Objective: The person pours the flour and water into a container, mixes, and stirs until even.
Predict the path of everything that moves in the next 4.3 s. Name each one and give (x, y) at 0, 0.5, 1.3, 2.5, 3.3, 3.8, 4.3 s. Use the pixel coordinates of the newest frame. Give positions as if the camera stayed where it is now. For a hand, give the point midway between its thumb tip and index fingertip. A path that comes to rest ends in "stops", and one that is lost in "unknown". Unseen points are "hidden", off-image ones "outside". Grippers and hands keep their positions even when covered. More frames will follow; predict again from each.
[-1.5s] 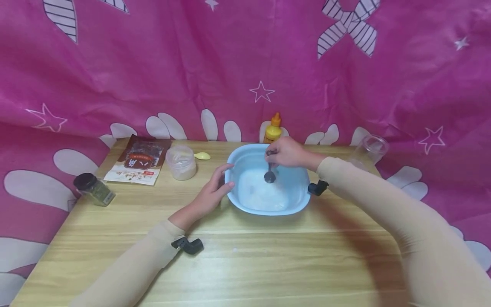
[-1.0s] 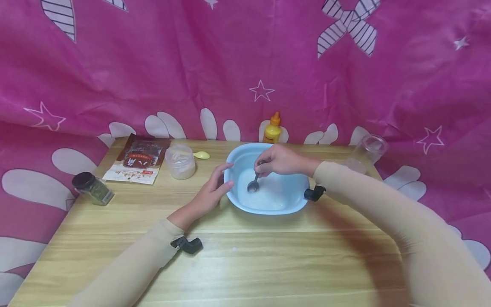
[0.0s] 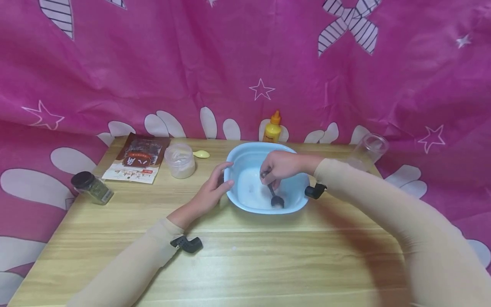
small metal spoon: (274, 195) (268, 168) (264, 164) (245, 179) (273, 165) (250, 171) (280, 179)
right hand: (259, 183) (258, 161) (256, 156) (242, 173) (260, 159) (247, 166) (264, 170)

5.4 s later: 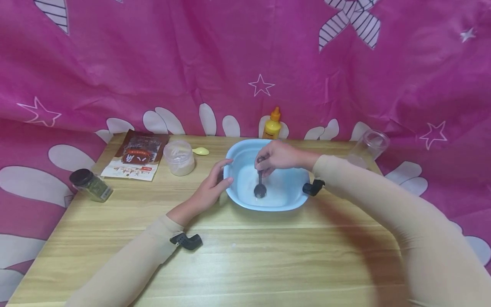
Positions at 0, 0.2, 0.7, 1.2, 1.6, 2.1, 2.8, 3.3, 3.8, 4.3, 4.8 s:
small metal spoon: (260, 184) (266, 168) (254, 180) (257, 188) (263, 169) (248, 173) (255, 162) (255, 172) (258, 172) (271, 177) (270, 174)
right hand: (252, 169) (257, 158) (249, 166) (248, 173) (252, 157) (243, 162) (247, 153) (246, 159) (251, 158) (259, 163) (258, 161)

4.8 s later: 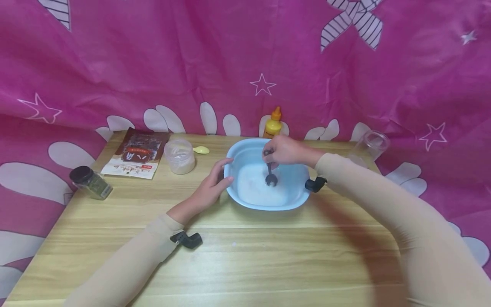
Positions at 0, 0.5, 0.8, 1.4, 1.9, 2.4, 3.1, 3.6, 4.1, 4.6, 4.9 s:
small metal spoon: (270, 174) (269, 176) (268, 170) (267, 177) (268, 181) (248, 163) (271, 190) (255, 160) (263, 161) (275, 176) (268, 161)
right hand: (258, 160) (258, 162) (258, 158) (257, 163) (255, 166) (241, 155) (255, 177) (248, 153) (252, 155) (261, 162) (257, 151)

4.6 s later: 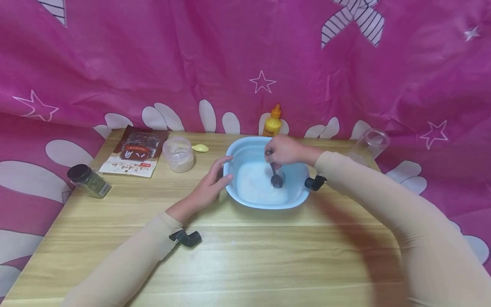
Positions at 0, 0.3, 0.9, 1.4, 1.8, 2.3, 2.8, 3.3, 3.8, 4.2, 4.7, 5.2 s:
small metal spoon: (275, 175) (268, 159) (272, 166) (263, 181) (256, 164) (274, 183) (254, 171) (276, 176) (259, 176) (263, 161) (257, 184) (267, 161)
right hand: (261, 161) (257, 150) (260, 153) (254, 164) (252, 151) (262, 166) (250, 160) (263, 161) (254, 162) (256, 149) (250, 167) (257, 150)

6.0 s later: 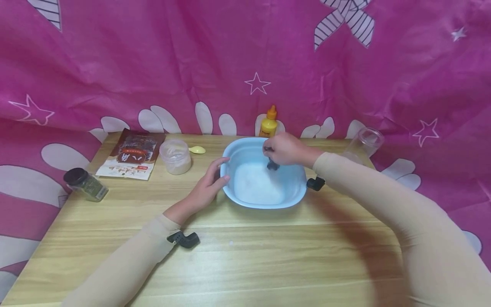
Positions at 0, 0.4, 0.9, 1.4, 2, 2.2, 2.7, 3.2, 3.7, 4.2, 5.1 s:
small metal spoon: (271, 162) (259, 183) (272, 175) (259, 165) (260, 186) (248, 180) (259, 158) (271, 185) (246, 167) (244, 167) (271, 162)
right hand: (260, 156) (249, 168) (257, 163) (253, 153) (250, 169) (243, 165) (251, 152) (256, 172) (243, 155) (242, 158) (259, 152)

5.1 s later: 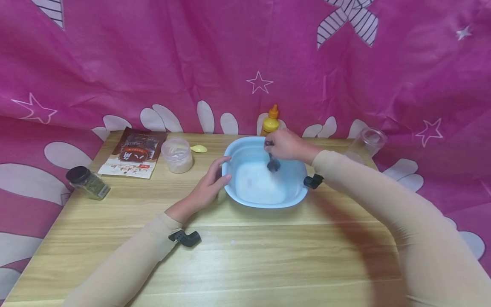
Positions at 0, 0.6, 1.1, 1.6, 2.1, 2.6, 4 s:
small metal spoon: (272, 161) (265, 184) (255, 168) (258, 164) (270, 170) (255, 182) (266, 160)
right hand: (260, 151) (256, 166) (251, 155) (253, 151) (260, 154) (250, 164) (258, 146)

